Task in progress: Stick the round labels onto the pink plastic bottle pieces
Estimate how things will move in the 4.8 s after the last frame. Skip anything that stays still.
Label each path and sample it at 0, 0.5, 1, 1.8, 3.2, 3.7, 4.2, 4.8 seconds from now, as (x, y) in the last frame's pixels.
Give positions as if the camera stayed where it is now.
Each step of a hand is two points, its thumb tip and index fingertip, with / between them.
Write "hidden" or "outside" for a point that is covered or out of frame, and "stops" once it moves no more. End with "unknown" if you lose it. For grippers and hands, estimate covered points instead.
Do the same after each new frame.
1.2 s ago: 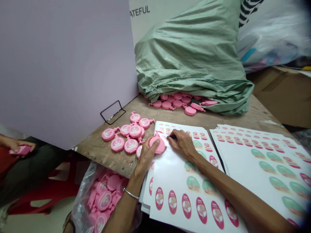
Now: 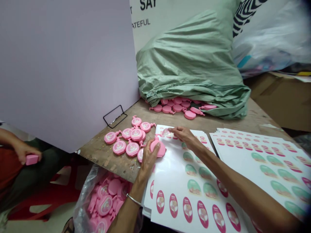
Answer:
pink plastic bottle piece: (158, 149) (158, 150) (158, 151) (158, 150) (135, 174) (110, 201) (120, 209) (120, 209)
thin black hand tool: (175, 131) (177, 146) (176, 147) (176, 147) (203, 147) outside outside outside
round pink label: (165, 133) (160, 149) (158, 149) (158, 149) (136, 173) (111, 200) (120, 208) (120, 208)
right hand: (168, 128)/(174, 135) (165, 146)/(161, 142) (163, 147)/(161, 144) (163, 146)/(162, 144) (186, 151)/(188, 141) outside unknown

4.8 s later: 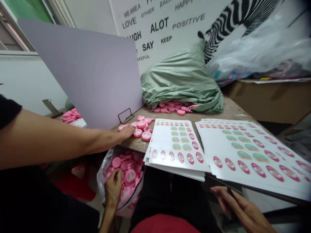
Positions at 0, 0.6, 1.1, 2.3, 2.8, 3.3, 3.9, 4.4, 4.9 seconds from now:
pink plastic bottle piece: hidden hidden hidden (123, 134) (123, 134) (124, 133) (127, 131) (144, 128) (148, 129)
thin black hand tool: (232, 195) (221, 153) (198, 109) hidden (163, 125) (131, 124) (134, 125) (151, 123) (158, 123)
round pink label: hidden hidden hidden hidden hidden hidden (127, 132) (145, 130) (148, 130)
left hand: (121, 170)/(122, 169) (150, 146)/(150, 142) (163, 122)/(164, 122) (128, 134)/(123, 135) (129, 140)/(129, 144) unknown
right hand: (220, 190)/(212, 191) (209, 142)/(202, 151) (194, 108)/(193, 113) unknown

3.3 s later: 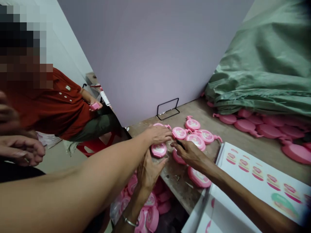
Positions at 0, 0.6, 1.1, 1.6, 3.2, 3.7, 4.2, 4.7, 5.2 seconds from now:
pink plastic bottle piece: (162, 156) (170, 167) (230, 215) (245, 227) outside outside outside outside outside
thin black hand tool: (180, 144) (191, 165) (269, 221) outside hidden hidden outside outside outside
round pink label: hidden (170, 166) (225, 209) (238, 220) outside outside outside outside outside
right hand: (171, 144)/(177, 151) (179, 166)/(189, 175) (258, 224)/outside (281, 230)/outside unknown

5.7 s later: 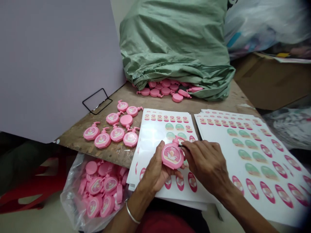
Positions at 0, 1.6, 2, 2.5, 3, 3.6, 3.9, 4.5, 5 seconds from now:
round pink label: (172, 155) (173, 161) (172, 162) (171, 162) (171, 161) stops
left hand: (162, 141)/(179, 147) (169, 144)/(175, 150) (167, 143)/(180, 150) (167, 145)/(176, 150) (165, 143)/(183, 155) (164, 143)/(180, 154) (165, 143)/(180, 152) (166, 143)/(182, 156) (165, 143)/(181, 153)
right hand: (185, 148)/(184, 144) (180, 154)/(182, 161) (188, 157)/(185, 144) (177, 161)/(172, 159) (172, 156)/(176, 164) (169, 155)/(172, 159) (170, 155)/(174, 162) stops

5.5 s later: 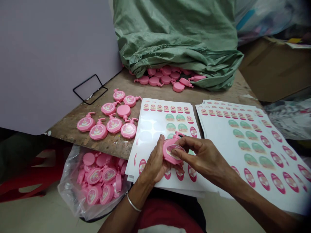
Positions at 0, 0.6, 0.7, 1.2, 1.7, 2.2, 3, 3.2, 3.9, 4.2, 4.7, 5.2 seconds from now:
pink plastic bottle piece: (173, 150) (173, 150) (173, 151) (173, 151) (173, 151) (174, 151) (176, 153) (176, 153) (178, 151) (177, 153) (177, 156) (177, 156)
thin black hand tool: (183, 137) (183, 137) (184, 137) (184, 137) (189, 138) (190, 138) (186, 134) (186, 135) (194, 137) (190, 137) (202, 142) hidden
round pink label: (175, 151) (175, 152) (176, 152) (175, 152) (175, 153) (176, 153) (179, 153) (180, 153) (179, 153) (177, 154) (177, 159) (176, 157)
left hand: (163, 135)/(181, 143) (163, 134)/(181, 144) (164, 134)/(182, 145) (164, 135)/(181, 143) (164, 134)/(180, 144) (165, 135)/(179, 145) (167, 137)/(185, 147) (167, 136)/(184, 143) (183, 155)/(183, 142) (179, 152)/(181, 147) (169, 141)/(177, 138) (167, 139)/(181, 142)
right hand: (173, 148)/(177, 154) (173, 148)/(177, 155) (174, 149)/(177, 155) (173, 149)/(177, 157) (174, 150)/(177, 157) (174, 149)/(178, 157) (179, 150)/(177, 156) (182, 150)/(177, 155) (195, 135)/(186, 135) (193, 148)/(189, 129) (172, 160)/(178, 134) (184, 137)/(177, 146)

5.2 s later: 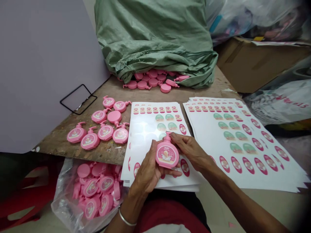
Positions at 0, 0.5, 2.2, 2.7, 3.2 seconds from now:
pink plastic bottle piece: (167, 155) (165, 155) (94, 116) stops
pink plastic bottle piece: (165, 88) (165, 88) (157, 112) (141, 142) (149, 151)
thin black hand tool: hidden hidden (167, 122) (170, 129) (163, 126)
round pink label: (167, 155) (165, 156) (94, 116) stops
left hand: (156, 139)/(170, 141) (157, 141)/(168, 139) (150, 112)/(151, 108) (144, 135)/(144, 130) (155, 140)/(158, 138)
right hand: (171, 135)/(167, 145) (158, 143)/(162, 133) (157, 111)/(158, 120) (165, 127)/(161, 126) (152, 128)/(149, 132)

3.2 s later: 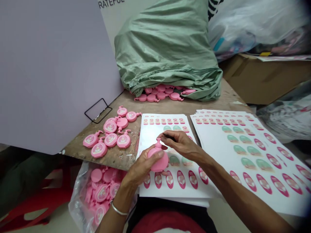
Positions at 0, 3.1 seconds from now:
pink plastic bottle piece: (158, 159) (144, 143)
thin black hand tool: (170, 137) (169, 153)
left hand: (163, 149)/(166, 148) (148, 137)/(149, 136)
right hand: (161, 139)/(158, 142) (167, 151)/(167, 153)

